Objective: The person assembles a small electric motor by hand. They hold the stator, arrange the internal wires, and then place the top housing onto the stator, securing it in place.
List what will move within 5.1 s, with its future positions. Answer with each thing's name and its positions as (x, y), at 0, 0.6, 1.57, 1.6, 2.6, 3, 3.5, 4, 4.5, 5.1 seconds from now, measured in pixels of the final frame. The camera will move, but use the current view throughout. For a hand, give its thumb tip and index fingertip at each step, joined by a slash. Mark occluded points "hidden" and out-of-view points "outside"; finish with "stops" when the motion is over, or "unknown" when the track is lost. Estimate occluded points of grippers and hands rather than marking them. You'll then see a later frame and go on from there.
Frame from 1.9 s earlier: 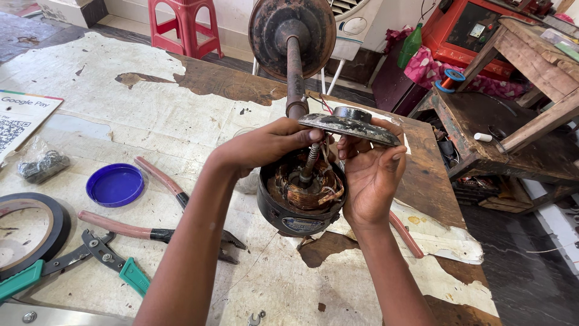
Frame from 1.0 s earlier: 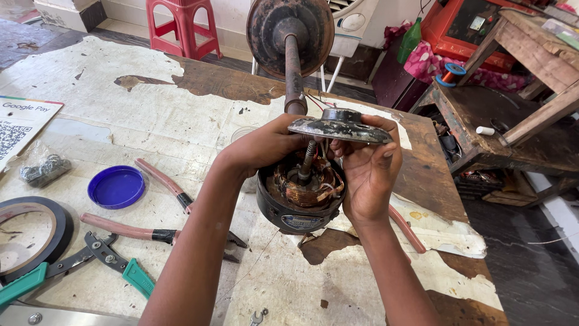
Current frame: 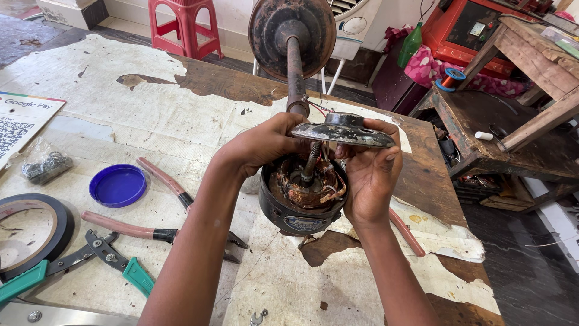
black metal motor top housing: (342, 132) (344, 134) (345, 137) (345, 137) (340, 137) (341, 141) (335, 139) (337, 139) (331, 140) (330, 145)
red and black motor wires: (325, 149) (327, 150) (326, 152) (326, 152) (324, 108) (326, 108) (322, 104) (326, 109) stops
left hand: (308, 148)/(314, 130) (310, 149)/(318, 142) (311, 122)/(319, 129) (310, 118)/(318, 129) (325, 111)/(326, 117) (323, 120)/(325, 120) (323, 114)/(320, 118) (324, 118)/(322, 120) (319, 109)/(322, 118) (320, 108)/(326, 122)
right hand: (395, 150)/(366, 124) (398, 150)/(369, 124) (398, 152)/(369, 130) (397, 152)/(368, 131) (394, 151)/(365, 131) (395, 152)/(365, 131) (387, 152)/(360, 131) (390, 150)/(362, 132) (379, 154)/(357, 135) (367, 166)/(356, 138)

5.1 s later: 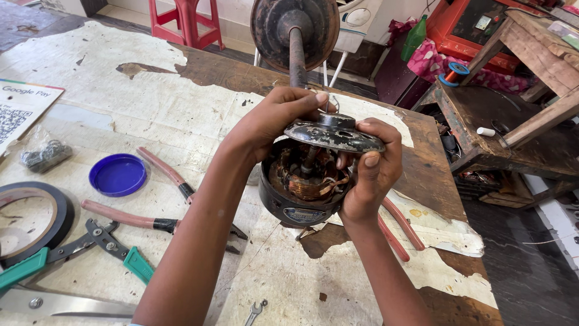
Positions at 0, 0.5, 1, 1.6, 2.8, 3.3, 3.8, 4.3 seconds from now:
black metal motor top housing: (335, 135) (336, 139) (331, 142) (317, 150) (320, 148) (322, 150) stops
left hand: (325, 98)/(331, 113) (318, 110)/(319, 99) (316, 167)/(330, 104) (283, 116)/(310, 112) (290, 114)/(308, 117) (293, 120)/(303, 119) (298, 117)/(304, 123) (299, 125)/(309, 126)
right hand: (372, 157)/(362, 129) (366, 164)/(362, 133) (360, 175)/(360, 141) (333, 177)/(347, 144) (340, 181)/(352, 137) (341, 181)/(352, 137) (338, 182)/(348, 143) (342, 175)/(350, 147)

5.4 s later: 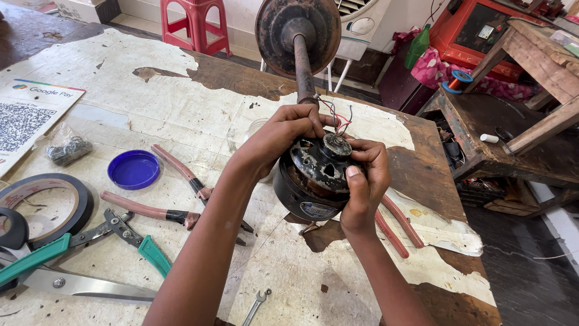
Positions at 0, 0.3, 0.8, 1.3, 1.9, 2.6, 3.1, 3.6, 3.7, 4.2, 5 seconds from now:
black metal motor top housing: (327, 162) (327, 167) (324, 166) (318, 166) (315, 165) (315, 164) (315, 164) (314, 166) (315, 167) (313, 167) (308, 162)
black fan motor stator body on a stand: (316, 187) (316, 187) (316, 187) (316, 187) (316, 187) (307, 184) stops
red and black motor wires: (338, 119) (337, 122) (329, 120) (325, 121) (324, 120) (320, 118) (318, 119) (317, 119) (318, 119) (321, 119) (318, 111)
left hand: (316, 128)/(315, 136) (316, 119)/(316, 128) (315, 126)/(301, 138) (313, 127)/(298, 139) (312, 127)/(308, 128) (310, 129)/(291, 137) (312, 128)/(309, 137) (312, 130)/(309, 135) (313, 130)/(307, 131) (316, 132)/(308, 132) (316, 116)/(311, 118)
right hand: (352, 170)/(352, 157) (348, 172)/(351, 160) (350, 167)/(348, 163) (344, 163)/(343, 165) (336, 164)/(341, 160) (341, 143)/(319, 152) (340, 150)/(322, 155) (340, 151)/(324, 156) (340, 151)/(324, 156) (330, 139)/(320, 135) (319, 128)/(314, 124)

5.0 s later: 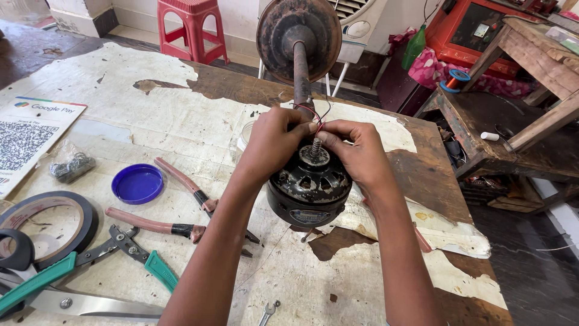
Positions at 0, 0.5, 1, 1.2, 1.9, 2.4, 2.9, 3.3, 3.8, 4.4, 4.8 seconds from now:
red and black motor wires: (318, 120) (321, 118) (320, 119) (321, 119) (323, 113) (327, 109) (316, 117) (321, 117) (308, 115) (315, 120) (315, 120)
left hand: (315, 126)/(310, 128) (317, 129)/(311, 129) (315, 122)/(310, 125) (315, 125)/(311, 125) (306, 119)/(324, 112) (320, 106)/(321, 106) (313, 96)/(311, 99) (312, 95)/(309, 100) (310, 130)/(297, 129) (302, 142)/(273, 169) (294, 142)/(273, 161)
right hand: (319, 137)/(314, 133) (324, 124)/(319, 122) (326, 121)/(320, 119) (328, 120)/(320, 111) (314, 133)/(308, 139) (316, 123)/(307, 125) (329, 110)/(322, 113) (338, 109)/(327, 112) (313, 127)/(307, 132) (325, 140)/(328, 144) (323, 139)/(319, 150)

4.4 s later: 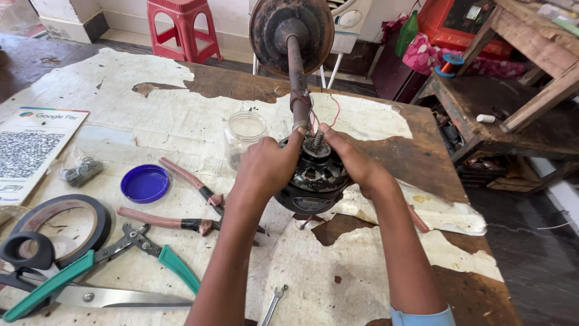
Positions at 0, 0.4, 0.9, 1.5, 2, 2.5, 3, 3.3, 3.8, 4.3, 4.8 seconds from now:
black metal motor top housing: (316, 166) (312, 161) (310, 158) (309, 159) (306, 156) (306, 155) (306, 155) (306, 155) (306, 156) (308, 153) (311, 154)
left hand: (301, 127)/(274, 155) (293, 128)/(274, 147) (287, 126)/(289, 143) (283, 122)/(302, 129) (267, 111)/(303, 129) (264, 106)/(304, 127) (271, 106)/(304, 127) (275, 107)/(306, 127) (275, 107)/(308, 127) (265, 106)/(305, 127) (265, 107)/(304, 130)
right hand: (323, 124)/(327, 129) (322, 123)/(318, 135) (319, 123)/(313, 153) (325, 116)/(317, 140) (301, 146)/(326, 128) (288, 144)/(316, 152) (291, 144)/(309, 143) (290, 146)/(305, 140) (292, 144)/(308, 139) (295, 143)/(309, 127) (298, 149)/(304, 128)

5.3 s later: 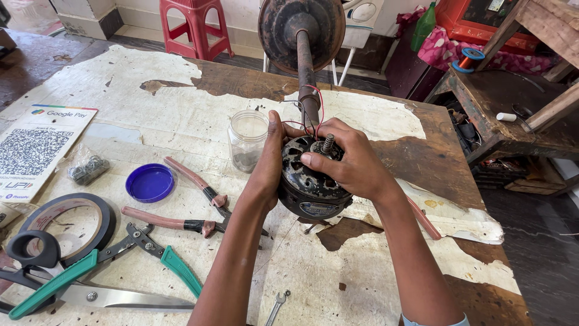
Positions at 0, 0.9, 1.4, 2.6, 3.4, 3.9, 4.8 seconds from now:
left hand: (270, 115)/(305, 138) (274, 114)/(306, 138) (269, 114)/(301, 137) (280, 115)/(315, 135) (282, 115)/(311, 131) (292, 119)/(313, 129) (306, 166)/(307, 126)
right hand: (305, 160)/(307, 140) (306, 176)/(328, 136) (292, 190)/(321, 139) (305, 153)/(314, 143) (312, 161)/(314, 147) (318, 164)/(316, 150) (321, 166)/(318, 149)

